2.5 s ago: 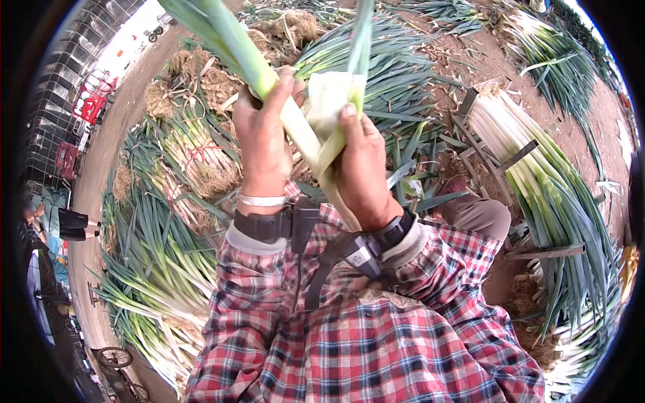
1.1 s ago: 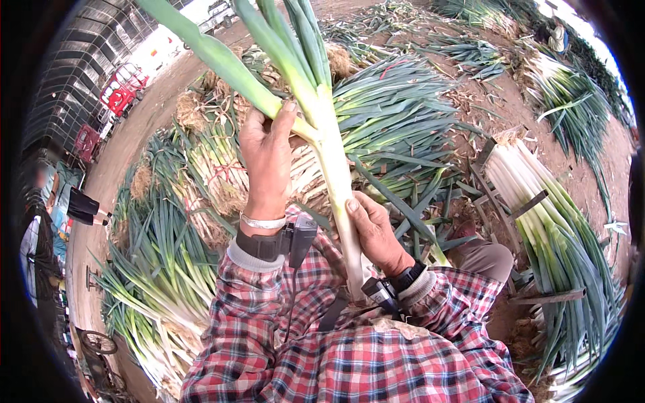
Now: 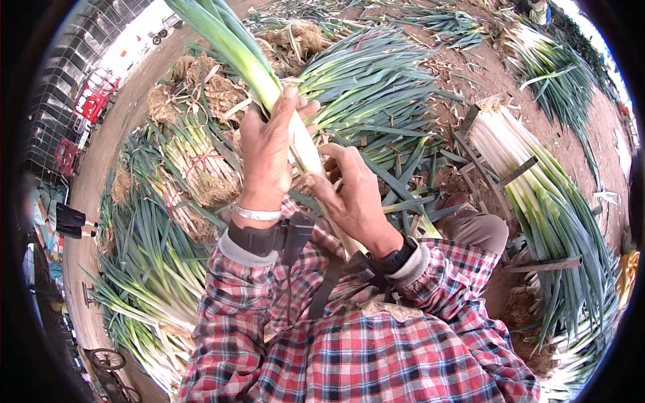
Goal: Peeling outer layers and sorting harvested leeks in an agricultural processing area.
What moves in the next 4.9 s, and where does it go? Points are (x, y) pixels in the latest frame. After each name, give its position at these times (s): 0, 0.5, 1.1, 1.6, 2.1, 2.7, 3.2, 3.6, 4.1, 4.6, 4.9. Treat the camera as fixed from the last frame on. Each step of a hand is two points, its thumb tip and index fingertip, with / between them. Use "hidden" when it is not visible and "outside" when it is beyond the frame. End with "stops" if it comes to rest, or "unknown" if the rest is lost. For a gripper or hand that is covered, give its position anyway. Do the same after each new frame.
long white leek with green leaves: (298, 136) (308, 147) (298, 153) (278, 144) (276, 155) (284, 150) (272, 163) (252, 172) (202, 167) (204, 167) (199, 182)
left hand: (284, 84)/(289, 85) (291, 116)/(293, 107) (257, 102)/(273, 106) (236, 65)/(244, 64) (257, 78)/(256, 82) (258, 101)/(262, 93) (229, 108)/(245, 107) (192, 110)/(198, 111) (137, 110)/(141, 116) (147, 113)/(159, 97) (135, 135)/(151, 98)
right hand: (308, 171)/(319, 154) (323, 158)/(332, 164) (364, 160)/(351, 163) (308, 191)/(315, 178) (291, 210)/(302, 198) (303, 205)/(306, 192) (355, 269)/(353, 254) (394, 255)/(394, 243) (409, 244)/(411, 224) (278, 211)/(281, 198) (279, 213)/(277, 200)

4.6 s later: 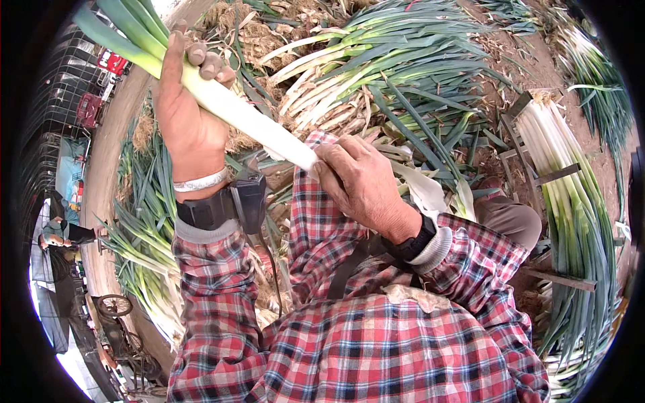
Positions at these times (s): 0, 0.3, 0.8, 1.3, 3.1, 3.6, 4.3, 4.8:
long white leek with green leaves: (232, 109) (224, 127) (220, 126) (230, 128) (242, 89) (287, 125) (309, 155) (280, 119)
left hand: (166, 46)/(183, 29) (147, 70)/(172, 29) (157, 69)/(169, 50) (144, 66)/(181, 20) (165, 39)/(197, 25) (210, 41)/(227, 47) (231, 95)/(240, 101) (191, 68)/(203, 74)
right hand: (314, 168)/(320, 154) (314, 170)/(314, 156) (293, 165)/(296, 150) (319, 146)/(321, 150) (316, 165)/(316, 145) (415, 249)/(425, 238) (386, 239)/(394, 234) (363, 192)/(371, 168)

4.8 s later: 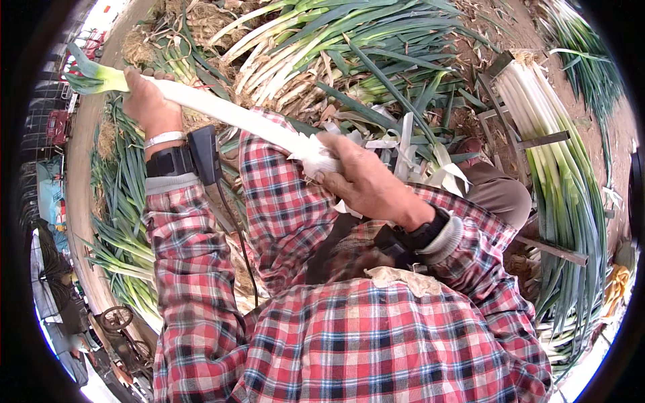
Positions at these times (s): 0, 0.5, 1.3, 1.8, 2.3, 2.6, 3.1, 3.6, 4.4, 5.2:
long white leek with green leaves: (217, 108) (183, 128) (164, 132) (164, 137) (168, 144) (167, 146) (169, 147) (170, 148) (169, 170) (180, 206)
left hand: (123, 72)/(136, 75) (116, 109)/(128, 108) (79, 107)/(79, 109) (69, 126)/(64, 113) (71, 145)/(69, 116) (70, 144)/(70, 121) (71, 144)/(70, 122) (65, 154)/(64, 117) (65, 159)/(75, 161) (75, 207)/(81, 209)
right hand: (319, 177)/(326, 147) (424, 219)/(424, 205) (293, 163)/(296, 148) (306, 138)/(312, 137) (297, 172)/(298, 149) (298, 172)/(300, 150) (295, 174)/(304, 159) (300, 166)/(304, 152) (301, 169)/(303, 158) (308, 160)/(318, 156)

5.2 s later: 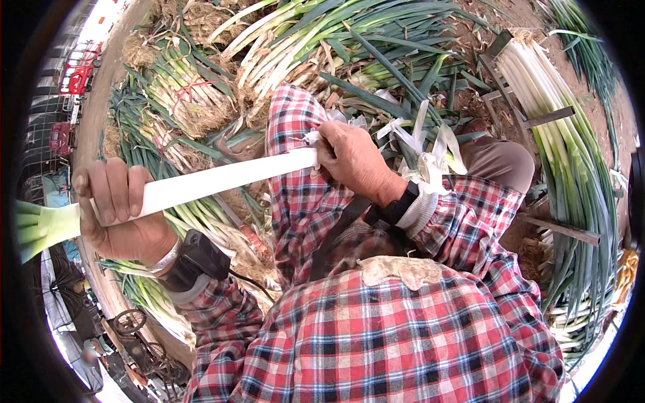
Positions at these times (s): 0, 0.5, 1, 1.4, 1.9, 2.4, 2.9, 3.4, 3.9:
long white leek with green leaves: (181, 189) (176, 185) (175, 182) (176, 187) (186, 209) (109, 209) (147, 75) (254, 15) (326, 16)
left hand: (77, 193)/(83, 195) (81, 189)/(84, 176) (87, 171)/(96, 192) (92, 169)/(97, 170) (80, 246)/(86, 232) (106, 203)/(115, 193) (74, 69)/(89, 58) (167, 5)/(173, 5) (228, 13)/(243, 9)
right hand: (311, 142)/(321, 138) (310, 167)/(308, 147) (311, 168)/(306, 148) (314, 160)/(316, 144) (353, 131)/(349, 111) (338, 164)/(340, 158) (388, 117)/(394, 119) (465, 120)/(459, 79) (542, 55)/(528, 66)

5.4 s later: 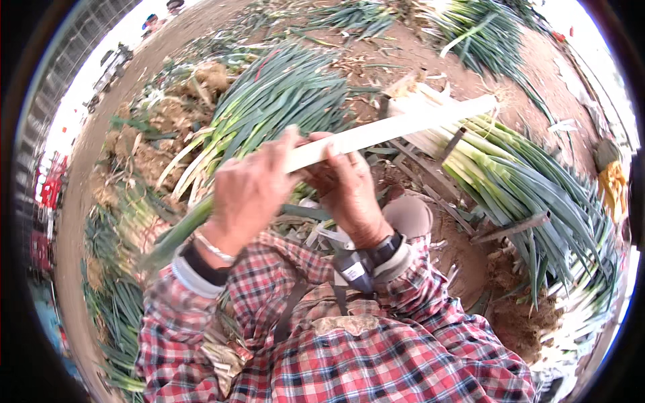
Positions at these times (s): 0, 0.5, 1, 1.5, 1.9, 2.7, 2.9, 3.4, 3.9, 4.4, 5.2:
long white leek with green leaves: (328, 148) (356, 55) (443, 79) (479, 96) (478, 89) (462, 123) (452, 128) (453, 133) (445, 128) hidden hidden
left hand: (283, 179)/(279, 132) (279, 139)/(261, 85) (372, 130)/(375, 107) (417, 133)/(422, 114) (420, 146)/(432, 121) (420, 148)/(430, 126) (417, 150)/(429, 125) (421, 147)/(434, 109) (427, 152)/(431, 119) (188, 179)/(187, 177) (233, 201)/(242, 191)
right hand: (328, 144)/(309, 137) (393, 14)/(376, 17) (540, 18)/(541, 5) (495, 109)/(495, 98) (489, 114)/(494, 106) (472, 133)/(474, 126) (453, 134)/(456, 130) (453, 139)/(454, 130) (471, 156)/(475, 142) (392, 98)/(387, 92) (298, 253)/(297, 241)

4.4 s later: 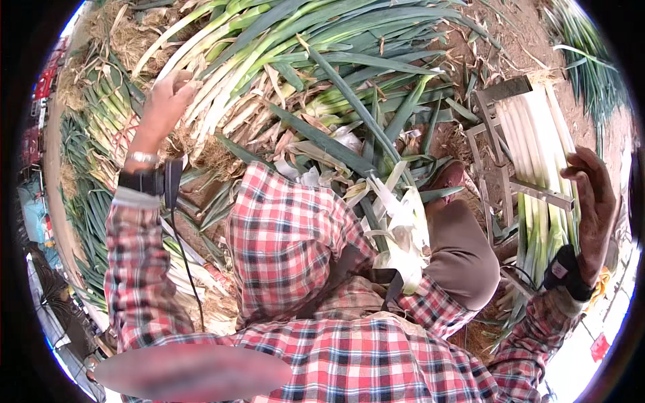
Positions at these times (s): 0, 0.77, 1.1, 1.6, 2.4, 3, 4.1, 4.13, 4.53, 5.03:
leek with dirty brown outer skin: hidden (253, 106) (253, 106) (313, 112) hidden hidden outside outside (95, 214) hidden
green outer leek leaves: hidden hidden hidden hidden hidden hidden outside outside (405, 192) hidden
left hand: (183, 81)/(184, 73) (262, 215)/(285, 195) (278, 112)/(277, 102) (293, 153)/(289, 144) unknown
right hand: (574, 173)/(572, 148) (320, 195)/(323, 178) (320, 201)/(324, 188) (326, 147)/(332, 150) unknown

